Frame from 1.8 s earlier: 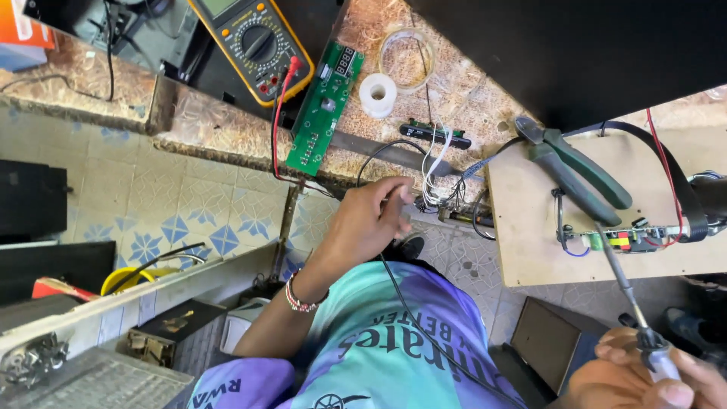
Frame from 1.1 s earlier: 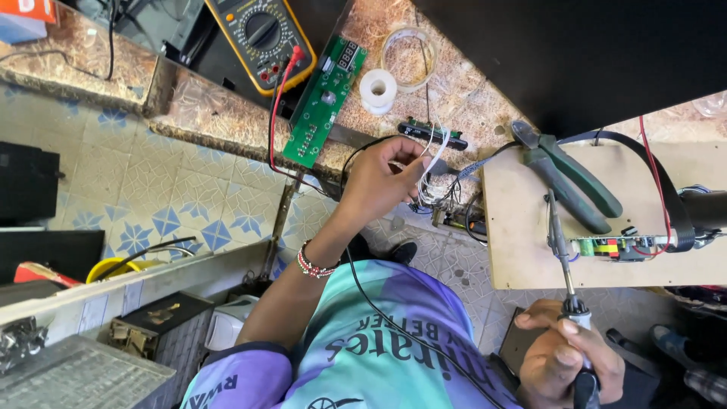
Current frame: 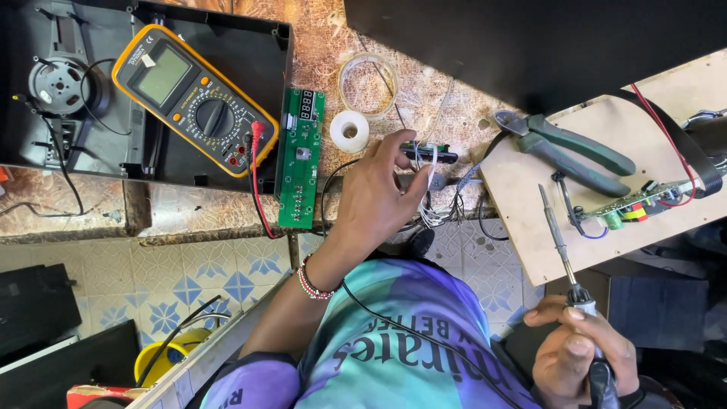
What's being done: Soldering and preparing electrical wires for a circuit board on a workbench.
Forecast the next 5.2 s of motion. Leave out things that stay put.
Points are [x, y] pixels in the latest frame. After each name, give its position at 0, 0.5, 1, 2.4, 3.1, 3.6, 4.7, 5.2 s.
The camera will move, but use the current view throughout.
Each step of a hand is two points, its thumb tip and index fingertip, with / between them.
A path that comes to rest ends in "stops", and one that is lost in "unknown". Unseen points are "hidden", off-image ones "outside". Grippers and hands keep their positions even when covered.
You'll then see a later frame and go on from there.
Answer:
soldering iron: [578, 295] [591, 311] [584, 253] [537, 223] [541, 227] [541, 227] outside [568, 257]
small black module with white wires: [429, 153] [434, 162] [438, 176] [437, 180] [435, 177] [433, 179] [434, 183] [432, 187]
black and blue ribbon cable: [469, 174] [469, 174] [485, 187] [480, 191] [479, 194] [478, 195] [474, 197] [481, 194]
left hand: [428, 163]/[412, 131] [429, 108]/[428, 110] [465, 221]/[476, 204] [464, 245]/[487, 233] [462, 247]/[482, 236] [461, 246]/[480, 237] [451, 255]/[469, 242] [469, 258]/[487, 246]
right hand: [581, 338]/[573, 315] [591, 357]/[581, 331] [530, 294]/[551, 282] [475, 251]/[507, 256] [477, 241]/[506, 254] [478, 245]/[504, 259] [718, 340]/[690, 305] [503, 269]/[533, 293]

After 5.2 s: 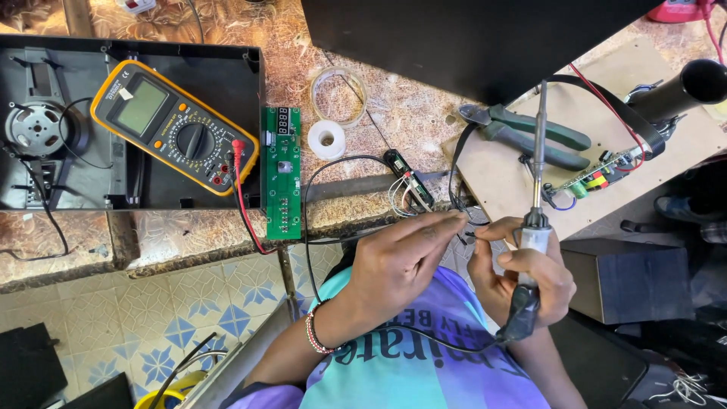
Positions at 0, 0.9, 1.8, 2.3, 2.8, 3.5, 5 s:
soldering iron: [536, 219] [574, 237] [548, 224] [668, 240] [514, 233] [511, 211] [494, 200]
small black module with white wires: [409, 180] [404, 179] [405, 178] [402, 173] [402, 165] [406, 165] [406, 151]
black and blue ribbon cable: [452, 176] [454, 173] [453, 173] [449, 171] [449, 171] [449, 171] [450, 159]
left hand: [450, 236]/[464, 221] [450, 229]/[461, 213] [453, 230]/[474, 220] [421, 219]/[434, 203] [400, 203]/[401, 194] [426, 223]/[423, 213] [416, 182]/[416, 186]
right hand: [482, 241]/[511, 257] [506, 277]/[515, 278] [475, 235]/[492, 257] [577, 245]/[606, 261] [450, 246]/[478, 259] [454, 222]/[472, 234] [434, 209]/[454, 222]

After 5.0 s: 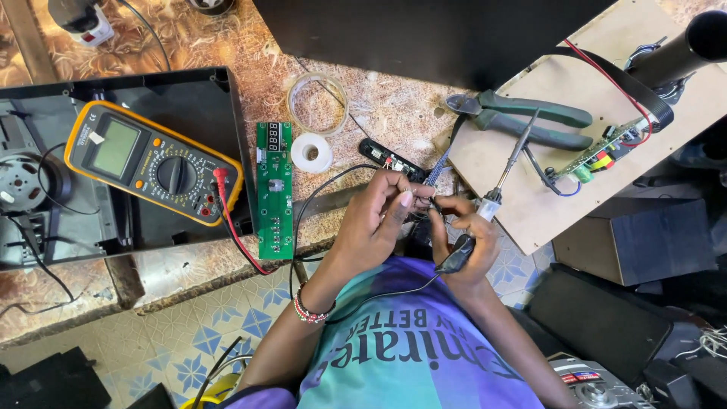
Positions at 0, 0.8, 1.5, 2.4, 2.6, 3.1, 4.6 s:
soldering iron: [493, 197] [517, 162] [517, 158] [500, 170] [509, 170] [516, 160] [518, 214]
small black module with white wires: [392, 160] [381, 143] [384, 148] [376, 147] [380, 148] [371, 158] [383, 153]
black and blue ribbon cable: [438, 166] [448, 150] [444, 147] [443, 156] [442, 157] [442, 155] [448, 170]
left hand: [406, 193]/[408, 195] [441, 192]/[438, 185] [438, 183]/[436, 176] [415, 182]/[413, 180] [415, 181]/[413, 181] [419, 186]/[418, 182] [423, 213]/[421, 209]
right hand: [431, 212]/[453, 224] [453, 188]/[478, 197] [443, 183]/[477, 190] [433, 188]/[461, 198] [444, 190]/[470, 199] [450, 183]/[484, 189] [487, 251]/[486, 239]

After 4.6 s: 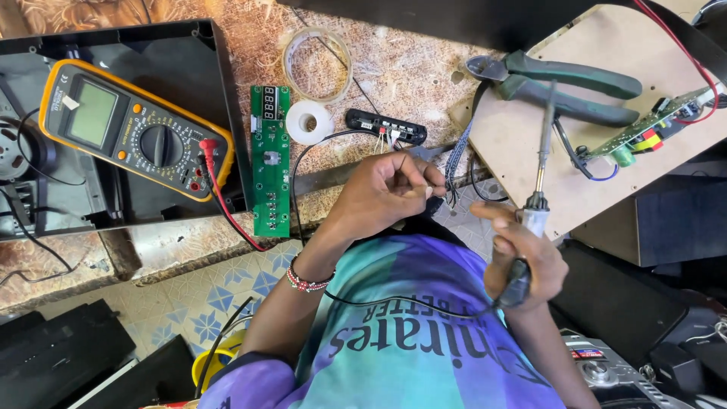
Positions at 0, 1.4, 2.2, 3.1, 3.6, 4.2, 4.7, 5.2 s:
soldering iron: [536, 203] [568, 276] [497, 264] stops
right hand: [497, 243]/[497, 229] [588, 325]/[587, 277] [510, 291]/[507, 290] [506, 294]/[501, 293] [505, 297]/[495, 295] [513, 293]/[503, 297] [511, 285]/[504, 288] [507, 288]/[496, 292]

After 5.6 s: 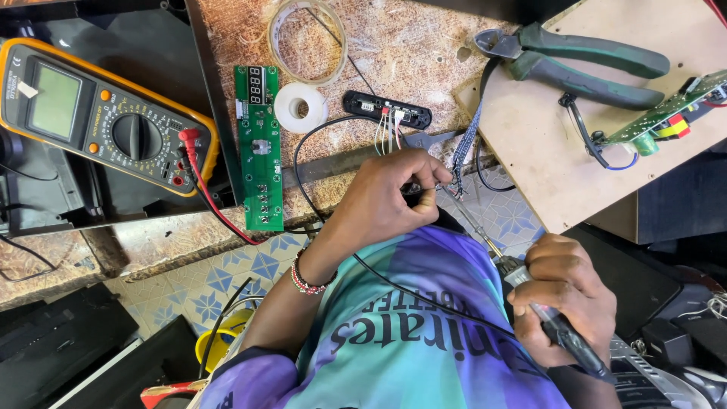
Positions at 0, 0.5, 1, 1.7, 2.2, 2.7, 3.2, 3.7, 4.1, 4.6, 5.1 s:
soldering iron: [508, 266] [507, 265] [537, 275] [554, 260] [543, 199] [512, 161] [519, 165] [532, 163] [540, 155] [556, 162] [557, 164]
left hand: [429, 199]/[424, 194] [429, 199]/[425, 195] [428, 200]/[425, 195] [431, 201]/[424, 196] [441, 195]/[441, 190] [447, 192]/[445, 190] [450, 196]/[448, 186] [460, 195]/[458, 188] [465, 187]/[462, 180] stops
right hand: [525, 294]/[512, 299] [525, 291]/[511, 298] [542, 308]/[539, 302] [554, 295]/[558, 280] [498, 236]/[502, 232] [459, 189]/[479, 201] [462, 190]/[483, 205] [469, 188]/[493, 201] [473, 178]/[498, 193] [478, 183]/[510, 200] [477, 185]/[515, 203]

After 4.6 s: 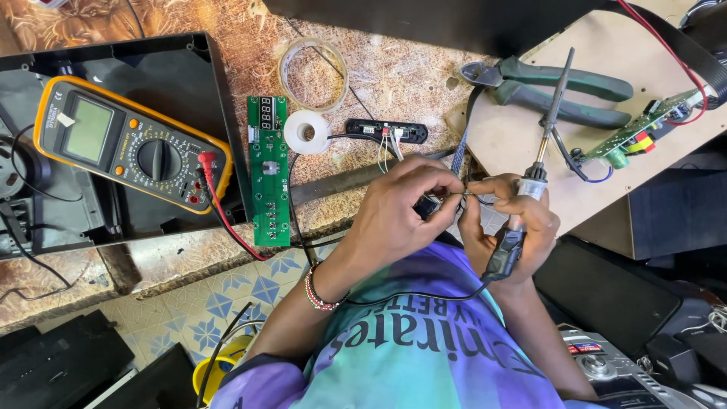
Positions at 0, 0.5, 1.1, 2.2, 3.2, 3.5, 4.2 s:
soldering iron: [535, 174] [536, 176] [540, 172] [535, 185] [545, 178] [534, 170] [561, 172]
right hand: [468, 194]/[497, 208] [468, 196]/[502, 212] [469, 197]/[509, 205] [474, 199]/[495, 221] [477, 198]/[506, 216] [480, 191]/[498, 205] [498, 195]/[525, 206]

